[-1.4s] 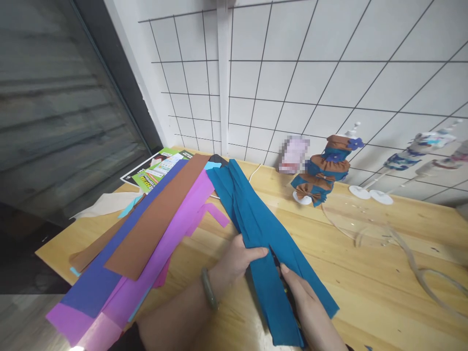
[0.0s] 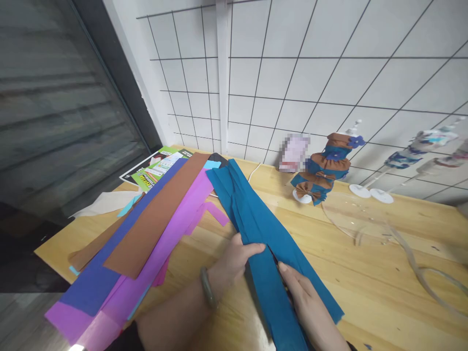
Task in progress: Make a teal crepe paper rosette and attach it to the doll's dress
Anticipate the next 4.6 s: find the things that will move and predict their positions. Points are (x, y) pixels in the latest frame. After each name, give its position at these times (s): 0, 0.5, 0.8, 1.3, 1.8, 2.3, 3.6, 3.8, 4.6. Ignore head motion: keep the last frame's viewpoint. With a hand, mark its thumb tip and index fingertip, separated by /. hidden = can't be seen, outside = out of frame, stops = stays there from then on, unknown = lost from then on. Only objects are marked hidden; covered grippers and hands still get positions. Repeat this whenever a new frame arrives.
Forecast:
small scissors: (277, 262) (278, 260) (278, 260) (278, 260) (277, 261) (278, 263) (277, 271) stops
left hand: (270, 247)/(268, 236) (272, 255)/(273, 240) (272, 255)/(273, 240) (272, 253)/(273, 238) (269, 250)/(269, 235) (271, 254)/(272, 240) (254, 228)/(250, 216) (255, 230)/(246, 209) (257, 234)/(254, 223)
right hand: (279, 264)/(268, 266) (282, 264)/(275, 264) (281, 264)/(275, 264) (281, 261)/(272, 263) (280, 263)/(272, 265) (281, 262)/(273, 263) (277, 264)/(269, 270) (276, 264)/(275, 286) (275, 262)/(272, 280)

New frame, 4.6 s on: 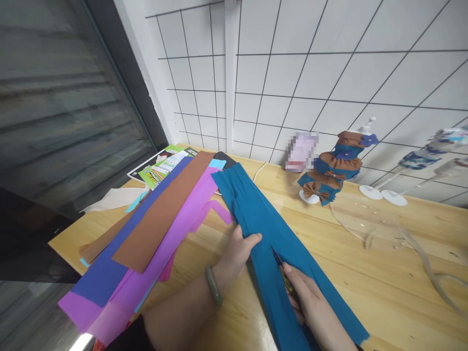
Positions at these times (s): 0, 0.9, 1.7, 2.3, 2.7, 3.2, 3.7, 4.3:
small scissors: (282, 269) (286, 265) (284, 262) (284, 261) (282, 261) (282, 263) (278, 256) (276, 252)
left hand: (263, 233)/(260, 222) (280, 258)/(280, 241) (279, 258)/(281, 243) (280, 259)/(281, 243) (276, 249)/(275, 236) (273, 247)/(273, 232) stops
right hand: (281, 262)/(277, 280) (292, 266)/(283, 265) (287, 259)/(276, 259) (285, 258)/(274, 258) (284, 260)/(273, 262) (282, 260)/(275, 272) (277, 251)/(272, 260) (277, 252)/(268, 253)

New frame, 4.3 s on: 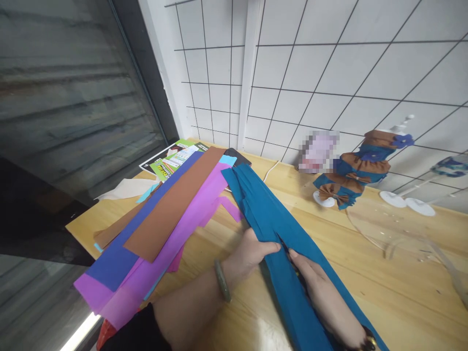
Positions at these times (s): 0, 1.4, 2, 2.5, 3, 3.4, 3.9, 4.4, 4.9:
teal crepe paper sheet: (286, 234) (285, 232) (283, 226) (283, 225) (283, 226) (282, 226) stops
small scissors: (289, 253) (285, 248) (283, 242) (282, 240) (281, 240) (279, 240) (276, 234) stops
left hand: (287, 247)/(286, 231) (283, 242)/(282, 227) (284, 244)/(282, 232) (285, 244)/(283, 230) (273, 228)/(271, 223) (274, 230)/(271, 219) (275, 231)/(270, 218) (274, 232)/(270, 217) (269, 224)/(269, 214)
right hand: (291, 253)/(279, 254) (287, 250)/(280, 247) (286, 247)/(278, 243) (285, 242)/(275, 244) (282, 242)/(272, 247) (281, 242)/(274, 242) (279, 239)/(270, 233) (278, 235)/(268, 234) (276, 235)/(267, 240)

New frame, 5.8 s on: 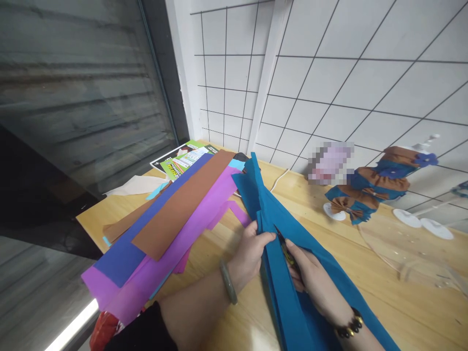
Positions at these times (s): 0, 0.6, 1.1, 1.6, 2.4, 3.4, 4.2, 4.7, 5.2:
teal crepe paper sheet: (294, 233) (293, 232) (294, 233) (296, 233) (307, 261) (305, 249) stops
small scissors: (286, 251) (285, 248) (286, 246) (286, 244) (314, 285) (303, 268) (300, 264) stops
left hand: (279, 235)/(279, 222) (281, 233)/(280, 221) (282, 233)/(280, 220) (283, 234)/(281, 222) (293, 242)/(289, 235) (290, 246)/(283, 234) (288, 245)/(284, 235) (289, 245)/(283, 235) (283, 237)/(279, 229)
right hand: (284, 240)/(296, 267) (285, 238)/(296, 263) (286, 237)/(296, 262) (285, 241)/(292, 263) (313, 291)/(314, 303) (299, 254)/(308, 280) (296, 253)/(306, 276) (294, 253)/(301, 275) (294, 254)/(306, 277)

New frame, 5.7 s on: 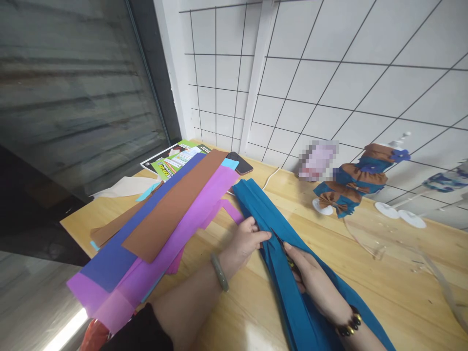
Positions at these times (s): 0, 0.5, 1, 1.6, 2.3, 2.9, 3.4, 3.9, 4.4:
teal crepe paper sheet: (292, 238) (290, 235) (290, 234) (289, 235) (288, 235) (286, 229) (282, 225) stops
small scissors: (286, 253) (283, 246) (282, 246) (280, 249) (280, 248) (277, 243) (276, 239) (274, 235) (274, 235)
left hand: (276, 235)/(271, 226) (276, 233)/(271, 225) (276, 234)/(271, 226) (266, 223)/(261, 221) stops
right hand: (282, 242)/(290, 263) (280, 237)/(288, 257) (279, 237)/(288, 257) (277, 238)/(284, 259) (277, 238)/(288, 265) (272, 230)/(285, 258) (270, 226)/(283, 253) (269, 227)/(279, 246) (269, 228)/(281, 245)

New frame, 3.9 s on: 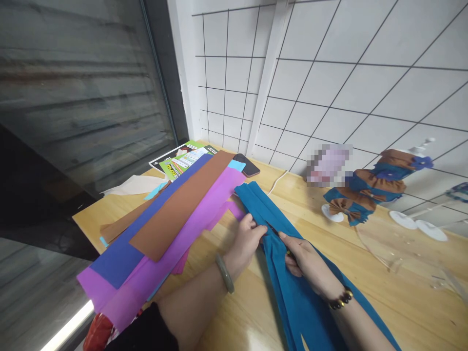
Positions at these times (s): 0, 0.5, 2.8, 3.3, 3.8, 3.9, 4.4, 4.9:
teal crepe paper sheet: (291, 230) (292, 231) (346, 275) (344, 286) (337, 259) (331, 258) (347, 280) (345, 279)
small scissors: (282, 241) (283, 241) hidden (441, 310) (385, 270) (386, 292) (329, 319) (345, 323)
left hand: (271, 228)/(267, 222) (272, 229)/(267, 222) (306, 260)/(301, 257) (297, 254)/(289, 246) (303, 259)/(295, 254) (301, 255)/(293, 251) (286, 236)/(275, 237) (281, 229)/(273, 236)

